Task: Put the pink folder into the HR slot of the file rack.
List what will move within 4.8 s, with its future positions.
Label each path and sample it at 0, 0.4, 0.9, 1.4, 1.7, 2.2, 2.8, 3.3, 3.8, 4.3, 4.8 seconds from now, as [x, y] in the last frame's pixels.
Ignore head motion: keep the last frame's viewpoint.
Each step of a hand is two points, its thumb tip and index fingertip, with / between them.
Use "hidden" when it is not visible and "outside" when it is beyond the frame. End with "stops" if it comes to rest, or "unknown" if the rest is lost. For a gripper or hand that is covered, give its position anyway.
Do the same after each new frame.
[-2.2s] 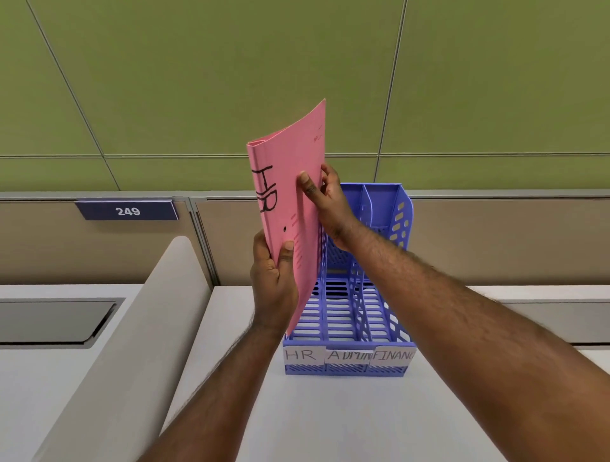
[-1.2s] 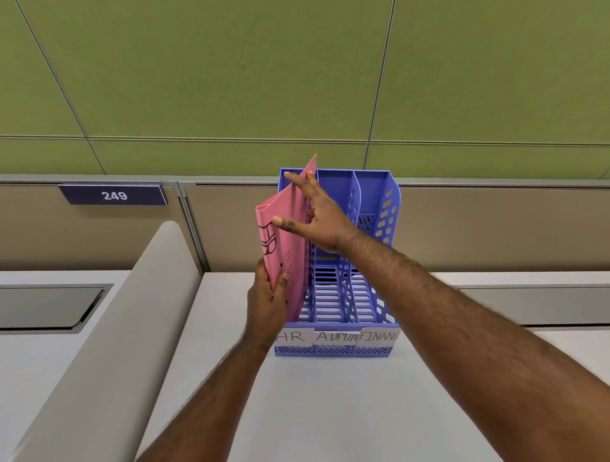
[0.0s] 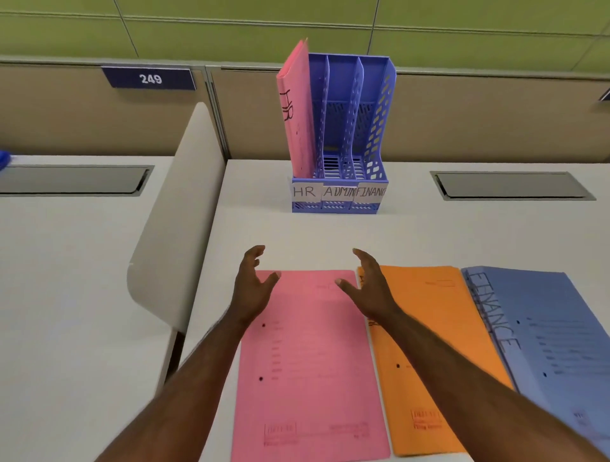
pink HR folder: [309, 362] [309, 362] [309, 367] [304, 343] [304, 285] [296, 135] outside outside [303, 43] [308, 70] [305, 104]
left hand: [278, 275]/[263, 248] [267, 341]/[238, 315] [264, 358]/[236, 349] [252, 339]/[250, 328] [250, 289]/[247, 272] [247, 158]/[249, 139] [255, 62]/[241, 43] [285, 56]/[278, 39] [299, 79]/[293, 66] [305, 106]/[293, 86] [306, 124]/[290, 106]
right hand: [337, 281]/[353, 251] [332, 351]/[350, 313] [334, 386]/[363, 331] [331, 357]/[364, 305] [334, 281]/[373, 235] [324, 135]/[369, 96] outside outside outside [289, 40]/outside [289, 82]/[300, 41]

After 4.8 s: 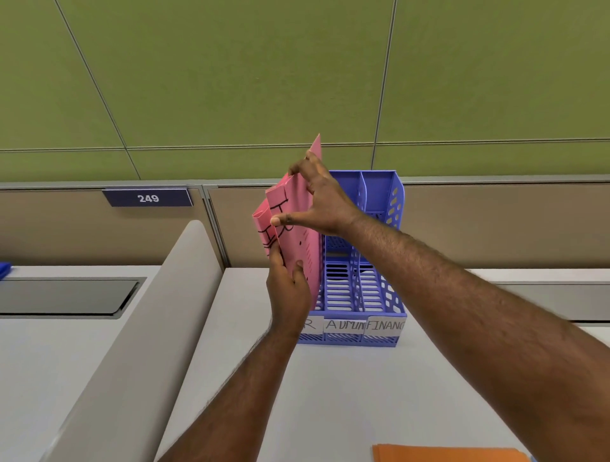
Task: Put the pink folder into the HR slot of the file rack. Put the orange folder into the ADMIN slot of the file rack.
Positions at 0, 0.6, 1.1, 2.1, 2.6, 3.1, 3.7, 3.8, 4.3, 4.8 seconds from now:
pink HR folder: [297, 233] [299, 247] [295, 231] stops
orange ADMIN folder: [448, 454] [448, 454] [448, 454] outside outside outside outside outside [406, 376] [346, 238]
left hand: [297, 258]/[280, 236] [295, 285]/[279, 264] [308, 387]/[299, 360] outside outside outside outside outside [345, 434]/[336, 380] [315, 316]/[304, 283]
right hand: [272, 221]/[288, 174] [277, 247]/[287, 193] [354, 371]/[384, 317] outside outside outside outside outside [429, 330]/[517, 168] [336, 231]/[364, 70]

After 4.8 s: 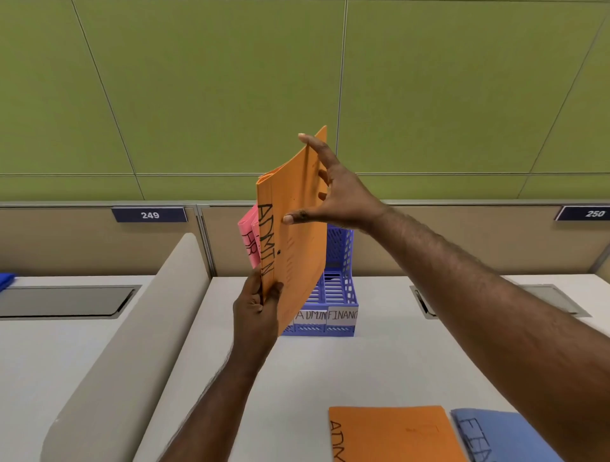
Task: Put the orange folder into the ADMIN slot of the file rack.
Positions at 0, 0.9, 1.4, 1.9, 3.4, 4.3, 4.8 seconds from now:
orange ADMIN folder: [294, 229] [289, 200] [302, 200] [315, 210] [308, 227] [308, 234] [321, 260]
left hand: [276, 284]/[270, 264] [275, 236]/[267, 221] [294, 233]/[284, 221] [306, 243]/[298, 227] [297, 268]/[295, 263] [296, 303]/[285, 287] [332, 415]/[321, 390]
right hand: [282, 219]/[300, 134] [274, 193]/[299, 144] [287, 195]/[308, 156] [295, 214]/[317, 176] [285, 254]/[306, 217] [298, 296]/[318, 262] [374, 431]/[391, 383]

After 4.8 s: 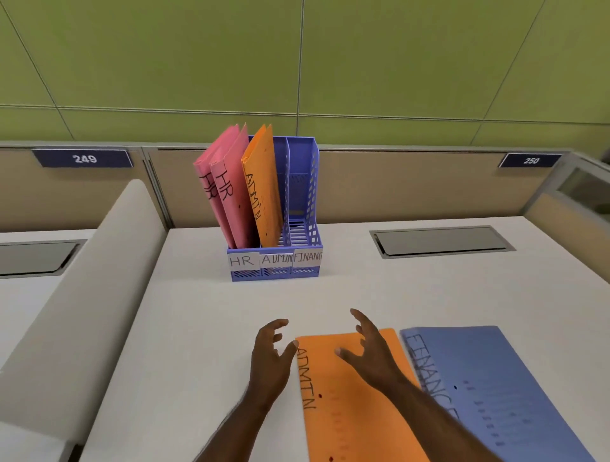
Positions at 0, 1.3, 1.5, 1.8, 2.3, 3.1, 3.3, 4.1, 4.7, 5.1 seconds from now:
orange ADMIN folder: [357, 405] [380, 442] [382, 444] [368, 400] [329, 317] [258, 164] [255, 135] [263, 135] [268, 148] [269, 151]
left hand: [298, 341]/[288, 321] [328, 426]/[325, 417] [330, 427]/[324, 415] [313, 409]/[305, 389] [281, 328]/[276, 304] [240, 192]/[230, 170] [248, 172]/[238, 152] [266, 154]/[262, 139] [270, 169]/[257, 159] [268, 168]/[255, 157]
right hand: [336, 351]/[351, 311] outside/[407, 389] [392, 459]/[406, 377] [390, 372]/[416, 320] [366, 297]/[380, 271] [266, 137]/[303, 93] [258, 106]/[290, 71] [256, 115]/[277, 87] [247, 141]/[252, 88] [250, 145]/[253, 96]

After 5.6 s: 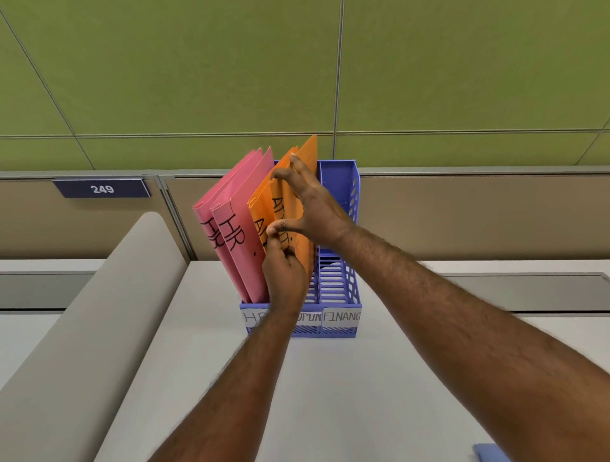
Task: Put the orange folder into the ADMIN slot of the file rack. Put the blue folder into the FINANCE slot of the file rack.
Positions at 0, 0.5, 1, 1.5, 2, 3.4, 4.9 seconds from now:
orange ADMIN folder: [295, 214] [290, 228] stops
blue FINANCE folder: [491, 453] [491, 453] [491, 453] [491, 453] outside outside [327, 255]
left hand: [284, 248]/[276, 223] [283, 277]/[273, 249] [279, 369]/[271, 341] outside outside outside [294, 357]/[279, 320]
right hand: [268, 231]/[273, 177] [266, 251]/[266, 197] [314, 349]/[337, 285] outside outside outside [371, 239]/[393, 185]

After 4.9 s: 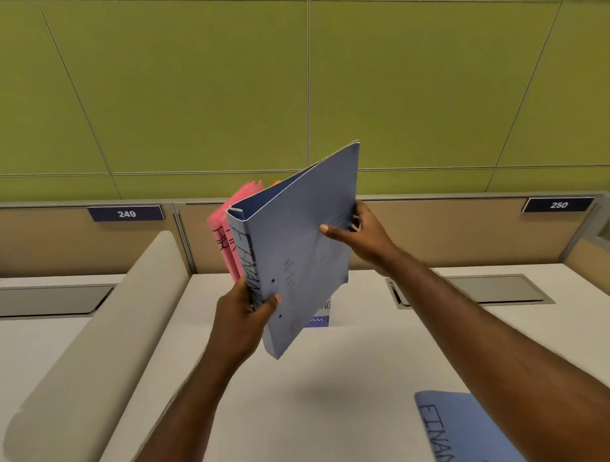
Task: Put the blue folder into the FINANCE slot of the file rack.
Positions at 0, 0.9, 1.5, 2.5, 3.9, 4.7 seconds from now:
blue FINANCE folder: [297, 243] [292, 188] [305, 196] [307, 223] [306, 236] [306, 236]
left hand: [276, 293]/[267, 276] [293, 226]/[283, 212] [310, 225]/[303, 212] [311, 250]/[301, 243] [309, 287]/[286, 270] [422, 460]/[397, 416]
right hand: [319, 226]/[335, 199] [297, 137]/[307, 134] [307, 154]/[316, 151] [301, 192]/[314, 171] [323, 264]/[335, 239] [490, 453]/[496, 428]

